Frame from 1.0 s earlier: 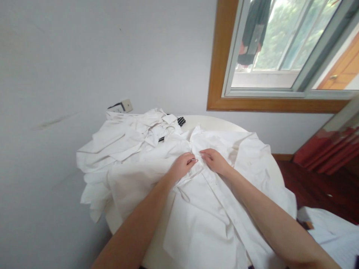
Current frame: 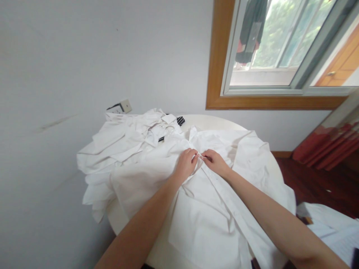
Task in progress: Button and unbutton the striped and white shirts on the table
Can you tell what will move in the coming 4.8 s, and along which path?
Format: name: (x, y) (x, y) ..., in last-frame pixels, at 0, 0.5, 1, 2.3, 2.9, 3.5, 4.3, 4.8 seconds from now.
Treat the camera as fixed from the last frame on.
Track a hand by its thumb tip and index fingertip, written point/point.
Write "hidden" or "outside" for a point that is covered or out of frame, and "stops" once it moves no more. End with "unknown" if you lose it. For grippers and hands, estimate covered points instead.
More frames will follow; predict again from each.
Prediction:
white button-up shirt: (205, 183) (203, 183) (202, 184) (207, 183) (198, 174) stops
left hand: (197, 156)/(198, 156) (193, 156)/(188, 160) (217, 171)/(216, 170) (217, 168)/(217, 167) (199, 156)/(200, 155) (200, 157)/(200, 157) (202, 162)/(200, 165) (197, 154)/(197, 158)
right hand: (202, 158)/(201, 160) (218, 143)/(218, 149) (219, 142)/(218, 148) unknown

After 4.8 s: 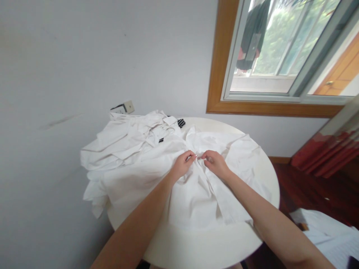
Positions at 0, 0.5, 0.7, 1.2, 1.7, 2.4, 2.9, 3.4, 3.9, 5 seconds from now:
white button-up shirt: (196, 178) (193, 166) (195, 168) stops
left hand: (195, 156)/(195, 159) (187, 153)/(189, 150) (204, 162)/(209, 157) (203, 161)/(204, 156) (204, 160)/(206, 157) (204, 160)/(205, 157) (204, 163)/(206, 160) (205, 164)/(209, 160) (204, 164)/(206, 161) (201, 158)/(201, 163)
right hand: (207, 161)/(203, 160) (230, 145)/(227, 143) (222, 147)/(219, 141) (212, 163)/(201, 157) (216, 154)/(214, 158) (209, 161)/(204, 155) (209, 161)/(203, 159) (214, 159)/(209, 159) (212, 164)/(206, 158) (203, 160)/(205, 161)

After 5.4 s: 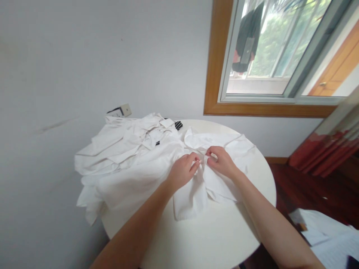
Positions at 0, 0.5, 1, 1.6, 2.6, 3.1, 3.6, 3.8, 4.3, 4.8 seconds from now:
white button-up shirt: (192, 170) (187, 171) (189, 171) (188, 182) (172, 156) (144, 151) (126, 147) (125, 141) (143, 148) (137, 147)
left hand: (198, 161)/(198, 163) (172, 150)/(169, 143) (169, 154)/(167, 150) (189, 152)/(179, 142) (158, 118)/(147, 105) unknown
right hand: (209, 159)/(207, 157) (201, 168)/(198, 171) (208, 160)/(216, 147) (196, 165)/(191, 159) (207, 154)/(205, 145) (206, 154)/(203, 146) (206, 153)/(203, 148) (206, 154)/(203, 149) (207, 153)/(203, 149) (209, 152)/(206, 151)

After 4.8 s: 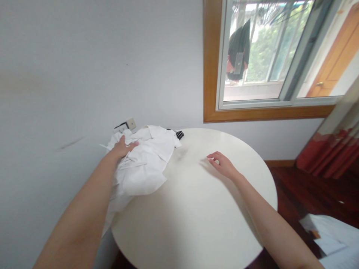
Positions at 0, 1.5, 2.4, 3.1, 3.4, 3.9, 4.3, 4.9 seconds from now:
white button-up shirt: (143, 158) (140, 163) (140, 163) (140, 163) (140, 163) (141, 161) (139, 151) (159, 162)
left hand: (137, 143)/(124, 138) (197, 177)/(192, 167) unknown
right hand: (210, 160)/(207, 159) (206, 180)/(208, 167) (205, 180)/(208, 167) (207, 176)/(208, 167) (207, 175)/(208, 168) (207, 174)/(208, 168) (207, 172)/(207, 167) (214, 163)/(209, 158)

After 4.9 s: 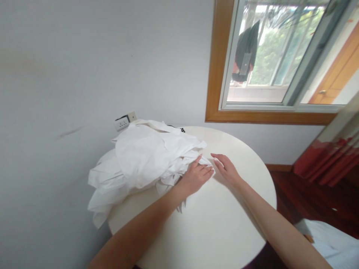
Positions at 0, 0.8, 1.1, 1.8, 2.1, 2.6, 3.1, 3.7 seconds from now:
white button-up shirt: (160, 157) (182, 161) (190, 162) (195, 167) (197, 165) (199, 161) (199, 164) (219, 160)
left hand: (209, 175)/(214, 172) (189, 159)/(187, 150) (174, 148)/(174, 151) (184, 161)/(188, 155) (203, 189)/(204, 168) (168, 145)/(169, 148) (166, 145)/(166, 146) (173, 152)/(172, 154)
right hand: (215, 162)/(211, 157) (227, 154)/(225, 156) (243, 153)/(241, 153) (222, 167)/(215, 157) (225, 159)/(222, 155) (229, 155)/(230, 145) (241, 153)/(240, 152) (273, 146)/(272, 137)

